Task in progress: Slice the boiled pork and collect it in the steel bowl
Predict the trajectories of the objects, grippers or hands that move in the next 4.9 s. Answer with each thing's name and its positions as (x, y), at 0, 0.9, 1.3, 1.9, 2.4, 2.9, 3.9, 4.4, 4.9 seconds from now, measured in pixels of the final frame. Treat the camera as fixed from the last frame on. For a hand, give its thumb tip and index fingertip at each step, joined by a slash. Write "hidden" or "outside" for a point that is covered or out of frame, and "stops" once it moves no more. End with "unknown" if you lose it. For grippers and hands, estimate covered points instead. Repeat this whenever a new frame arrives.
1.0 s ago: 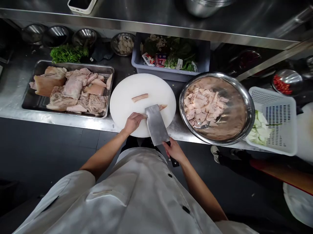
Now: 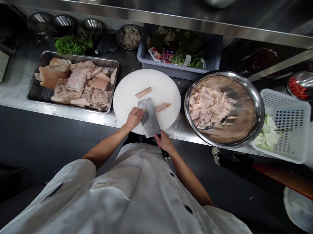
steel cleaver with black handle: (151, 122) (158, 126) (161, 127) (155, 120) (168, 124) (162, 116) (161, 130) (169, 117) (165, 113)
tapered strip of boiled pork: (159, 108) (152, 111) (150, 112) (161, 107) (154, 110) (154, 109) (163, 106) (157, 109) (156, 109)
left hand: (143, 112)/(144, 113) (146, 115)/(150, 114) (146, 115)/(149, 115) (146, 115)/(149, 115) (146, 111)/(150, 111) (151, 113)/(153, 113) (144, 106)/(145, 107) (156, 113)/(158, 112) (155, 112)/(157, 112)

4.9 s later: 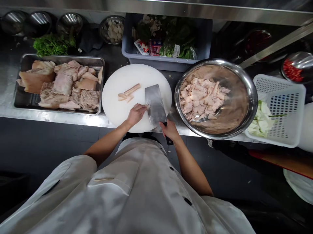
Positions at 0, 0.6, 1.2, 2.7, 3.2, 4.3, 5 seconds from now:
steel cleaver with black handle: (156, 109) (159, 126) (163, 110) (163, 133) (169, 126) (156, 124) (152, 116)
tapered strip of boiled pork: (148, 106) (155, 101) (151, 105) (154, 102) (154, 103) (142, 109) (141, 110)
left hand: (146, 110)/(149, 110) (142, 105)/(144, 106) (150, 108)/(151, 107) (141, 98)/(142, 100) (148, 106)/(151, 106) (140, 113)/(143, 113) (140, 113)/(143, 113)
right hand: (160, 125)/(162, 128) (165, 138)/(167, 139) (165, 127)/(168, 130) (169, 145)/(172, 146) (170, 140)/(173, 143) (158, 135)/(160, 136) (156, 131)/(158, 133)

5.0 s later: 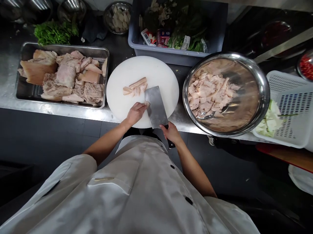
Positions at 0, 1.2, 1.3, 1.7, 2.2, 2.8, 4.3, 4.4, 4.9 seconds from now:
steel cleaver with black handle: (157, 111) (163, 110) (161, 106) (161, 105) (173, 117) (151, 105) (167, 118) (164, 116) (151, 110)
tapered strip of boiled pork: (146, 105) (149, 101) (149, 100) (149, 101) (149, 99) hidden hidden hidden hidden
rectangular strip of boiled pork with skin: (138, 83) (138, 83) (138, 83) (138, 83) (138, 83) (133, 73) (140, 89) (141, 96) (142, 105)
left hand: (145, 108)/(148, 108) (150, 103)/(151, 103) (150, 103)/(151, 103) (149, 103)/(151, 104) (148, 102)/(149, 101) (132, 77)/(131, 74) (140, 94)/(139, 92) (142, 98)/(140, 94) (138, 105)/(140, 101)
right hand: (161, 127)/(163, 129) (165, 123)/(168, 125) (165, 123)/(168, 125) (165, 122)/(167, 124) (174, 131)/(178, 133) (154, 117)/(156, 119) (171, 134)/(171, 132) (168, 132)/(170, 128) (160, 131)/(159, 124)

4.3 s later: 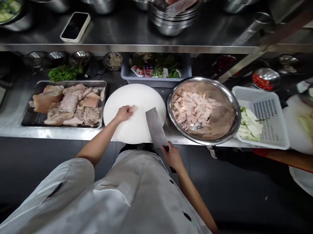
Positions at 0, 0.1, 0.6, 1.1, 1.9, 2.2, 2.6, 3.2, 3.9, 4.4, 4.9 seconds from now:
steel cleaver with black handle: (158, 132) (155, 130) (143, 126) (140, 127) (140, 128) (134, 121) (135, 123) (136, 124) (139, 128) (134, 120) (138, 123)
rectangular strip of boiled pork with skin: (132, 109) (133, 114) (134, 122) (132, 123) (133, 124) (132, 123) stops
left hand: (133, 113)/(132, 111) (134, 116)/(133, 113) (132, 123)/(133, 119) (132, 122)/(134, 122) (132, 122)/(135, 122) (132, 122)/(136, 122) (132, 122)/(135, 122) (131, 121)/(133, 122) stops
right hand: (163, 147)/(164, 146) (161, 146)/(162, 142) (152, 145)/(151, 138) (151, 147)/(151, 144) (145, 142)/(146, 140) (143, 139)/(144, 137) (143, 141)/(144, 139) (146, 141)/(146, 139) (144, 141)/(145, 139) (143, 137)/(144, 136) (148, 140)/(149, 138)

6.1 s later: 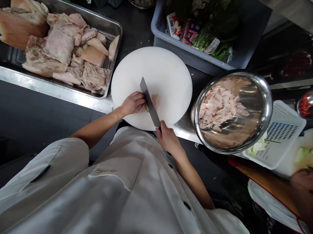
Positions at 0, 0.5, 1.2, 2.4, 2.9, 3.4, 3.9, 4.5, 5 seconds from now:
steel cleaver with black handle: (151, 107) (145, 93) (144, 101) (161, 124) (212, 169) (174, 127) (177, 129) (166, 115) (164, 117)
rectangular strip of boiled pork with skin: (146, 105) (143, 100) (128, 86) (133, 83) (133, 83) (134, 84) (158, 108) (153, 108) (152, 106)
stack of thin pork slices: (156, 101) (156, 101) (156, 101) (154, 98) (194, 91) hidden hidden hidden hidden
left hand: (143, 104)/(146, 106) (141, 99)/(145, 101) (137, 96)/(137, 94) (154, 107)/(154, 100) (194, 94)/(195, 91) (134, 89)/(133, 88) (155, 108)/(152, 105) (154, 111)/(155, 111) (152, 110)/(153, 111)
right hand: (157, 128)/(157, 125) (151, 118)/(151, 113) (153, 126)/(152, 121) (163, 140)/(162, 140) (199, 185)/(195, 185) (173, 145)/(172, 144) (177, 143)/(175, 146) (166, 129)/(169, 132) (164, 132)/(166, 135)

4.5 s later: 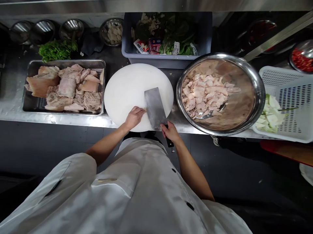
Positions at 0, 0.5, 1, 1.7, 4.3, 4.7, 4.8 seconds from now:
steel cleaver with black handle: (156, 113) (155, 116) (154, 124) (173, 137) (165, 120) (166, 119) (166, 117)
rectangular strip of boiled pork with skin: (145, 111) (144, 111) (143, 112) (146, 103) stops
left hand: (144, 113)/(147, 113) (142, 112)/(145, 114) (140, 112)/(142, 114) (150, 103)/(153, 98) (128, 84)/(128, 81) (97, 73)/(94, 72) (92, 69)/(92, 72)
right hand: (160, 126)/(164, 129) (159, 129)/(163, 132) (158, 134)/(162, 138) (180, 147)/(185, 151) (161, 131)/(165, 137) (160, 129)/(166, 135) (160, 128)/(165, 133)

